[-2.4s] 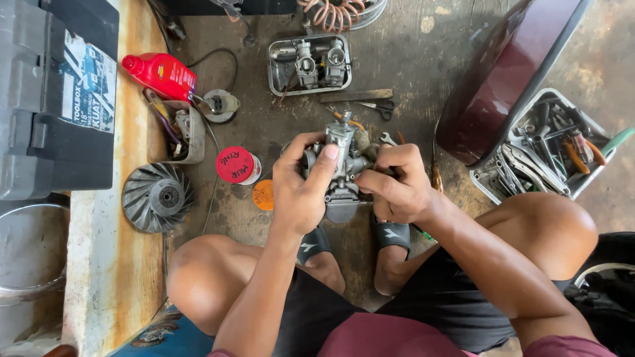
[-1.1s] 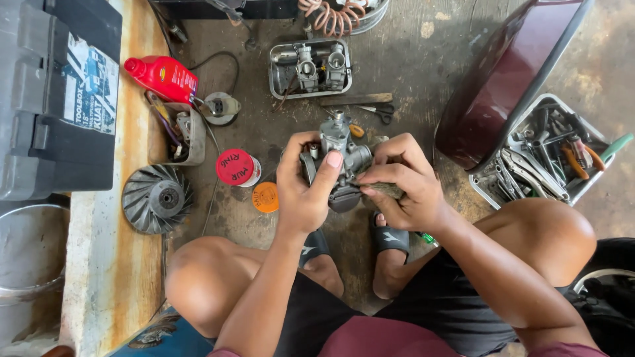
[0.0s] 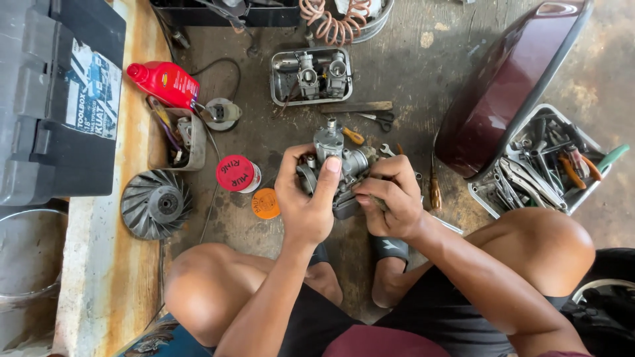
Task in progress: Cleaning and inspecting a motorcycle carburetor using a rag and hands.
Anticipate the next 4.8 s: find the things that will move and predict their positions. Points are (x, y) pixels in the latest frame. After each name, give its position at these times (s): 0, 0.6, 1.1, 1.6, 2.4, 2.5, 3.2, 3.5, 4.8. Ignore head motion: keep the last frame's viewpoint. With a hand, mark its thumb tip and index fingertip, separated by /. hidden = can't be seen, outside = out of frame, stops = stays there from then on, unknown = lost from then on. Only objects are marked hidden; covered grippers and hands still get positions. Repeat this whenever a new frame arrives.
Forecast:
silver carburetor: (337, 169) (337, 176) (333, 171) (339, 167) (334, 160) (332, 160) (325, 171) (326, 166) (325, 179)
dirty olive rag: (378, 198) (386, 199) (383, 202) (386, 193) (369, 196) (365, 195) (373, 198) (370, 202) (378, 206)
left hand: (336, 161)/(327, 155) (327, 172)/(325, 162) (308, 166)/(322, 156) (347, 185)/(328, 151) (331, 161)/(326, 151) (339, 167)/(323, 153) (333, 192)/(308, 161) (337, 185)/(309, 163) (338, 212)/(299, 181)
right hand: (363, 196)/(354, 187) (400, 181)/(387, 186) (389, 193)/(381, 185) (374, 188)/(374, 179) (352, 190)/(349, 185) (351, 191)/(347, 187) (385, 189)/(383, 176) (349, 197)/(351, 185) (380, 178)/(380, 171)

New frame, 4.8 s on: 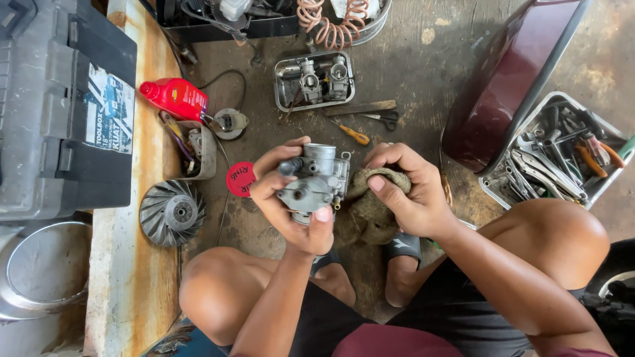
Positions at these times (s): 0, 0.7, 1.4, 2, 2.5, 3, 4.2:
silver carburetor: (316, 181) (308, 170) (320, 169) (328, 168) (335, 170) (328, 172) (332, 159)
dirty olive rag: (372, 205) (351, 184) (377, 179) (373, 191) (363, 195) (390, 173) (374, 189)
left hand: (328, 212)/(293, 184) (313, 180)/(293, 168) (297, 168)/(298, 150) (306, 158)/(307, 154) (311, 158)/(314, 158) (299, 160)/(306, 151) (305, 155)/(314, 136)
right hand: (373, 178)/(372, 172) (339, 191)/(343, 153) (387, 170)/(385, 160) (360, 183)/(351, 183) (348, 192)/(344, 190) (429, 143)/(420, 142) (361, 174)/(367, 166)

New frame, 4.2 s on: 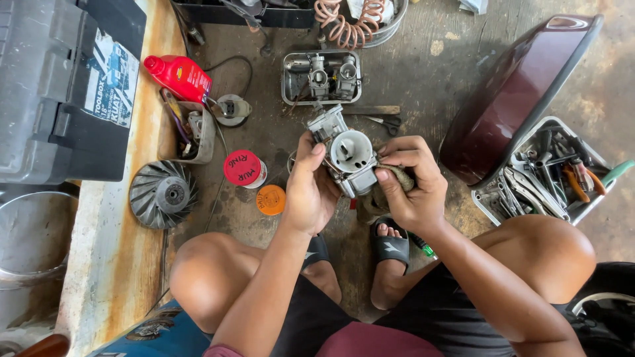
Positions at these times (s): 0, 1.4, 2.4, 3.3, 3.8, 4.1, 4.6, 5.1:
silver carburetor: (345, 154) (363, 172) (346, 170) (349, 171) (343, 166) (337, 162) (328, 162) (340, 154)
dirty olive rag: (387, 187) (380, 193) (400, 156) (389, 178) (387, 169) (381, 171) (369, 183) (374, 177)
left hand: (320, 147)/(328, 129) (344, 163)/(351, 148) (302, 140)/(337, 143) (335, 154)/(345, 144) (308, 142)/(338, 141) (298, 138)/(324, 136) (278, 132)/(321, 138) (330, 147)/(317, 141)
right hand: (376, 171)/(382, 164) (365, 174)/(374, 157) (435, 120)/(422, 117) (390, 159)/(381, 142) (401, 151)/(386, 145) (387, 166)/(384, 159) (381, 166)/(379, 160) (377, 163)/(377, 159)

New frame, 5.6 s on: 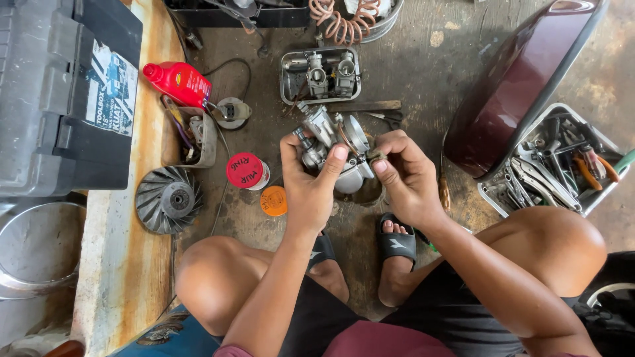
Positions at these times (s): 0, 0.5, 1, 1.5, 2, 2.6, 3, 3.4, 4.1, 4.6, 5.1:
silver carburetor: (333, 149) (325, 149) (318, 148) (323, 152) (322, 151) (326, 150) (319, 150) (318, 149) (333, 156) (322, 157) (326, 162)
dirty olive rag: (371, 181) (369, 181) (359, 187) (361, 194) (359, 196) (361, 199) (370, 189) (384, 171) (377, 182) (353, 186) (362, 175)
left hand: (349, 148)/(322, 139) (344, 147)/(306, 142) (347, 145)/(303, 143) (345, 147)/(303, 148) (342, 145)/(302, 148) (355, 154)/(307, 150) (336, 146)/(302, 146) (328, 150)/(299, 147) (315, 143)/(306, 141) (307, 137)/(299, 134) (309, 141)/(306, 140)
right hand: (376, 161)/(376, 159) (366, 166)/(376, 153) (363, 167)/(370, 157) (358, 179)/(364, 164) (358, 181)/(365, 167) (363, 172)/(373, 174) (394, 145)/(394, 159) (416, 142)/(403, 156) (357, 174)/(376, 162) (351, 184)/(343, 175) (361, 185)/(352, 178)

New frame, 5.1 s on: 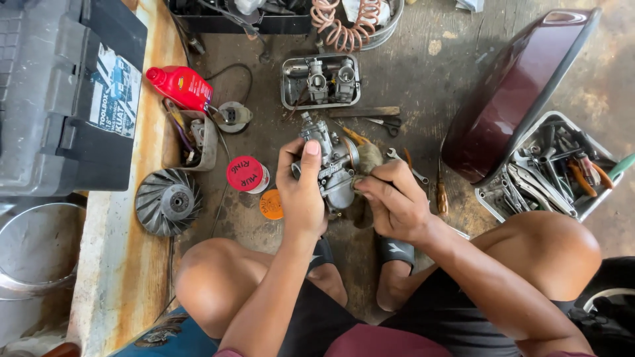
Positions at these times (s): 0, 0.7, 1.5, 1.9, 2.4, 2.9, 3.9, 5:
dirty olive rag: (367, 178) (372, 197) (370, 197) (367, 198) (363, 200) (363, 199) (356, 174) (367, 177)
left hand: (315, 144)/(311, 142) (323, 146)/(319, 130) (312, 149)/(315, 127) (322, 155)/(312, 130) (338, 164)/(327, 139) (323, 143)/(325, 128) (310, 137)/(307, 138) (312, 143)/(319, 141)
right hand: (366, 188)/(357, 181) (392, 181)/(376, 179) (384, 174)/(371, 169) (381, 170)/(370, 164) (373, 171)/(368, 164) (373, 170)/(369, 163) (353, 184)/(344, 165) (363, 198)/(357, 187)

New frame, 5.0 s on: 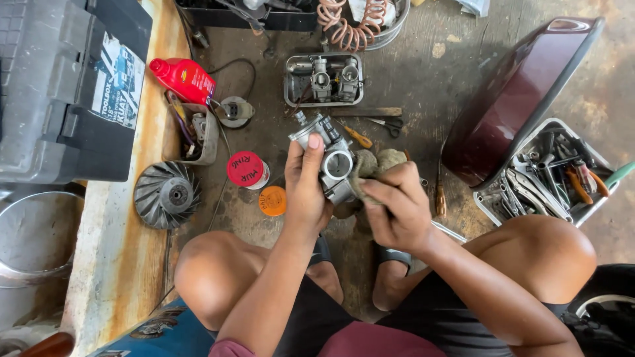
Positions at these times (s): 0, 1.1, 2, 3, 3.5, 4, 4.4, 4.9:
silver carburetor: (330, 159) (329, 160) (329, 158) (327, 164) (321, 158) (337, 167) (345, 171) (354, 175)
dirty olive rag: (369, 174) (370, 190) (356, 192) (404, 188) (389, 195) (386, 192) (392, 187) (399, 181)
left hand: (315, 138)/(322, 136) (307, 139)/(316, 135) (312, 134)/(318, 139) (301, 134)/(322, 122) (295, 137)/(312, 134) (314, 149)/(328, 126) (319, 148)/(344, 126) (324, 151)/(357, 131)
right hand: (365, 194)/(359, 183) (376, 185)/(366, 168) (359, 186)/(345, 176) (421, 151)/(411, 145) (399, 168)/(401, 164) (408, 162)/(409, 160) (397, 169)/(395, 156) (401, 166)/(393, 148)

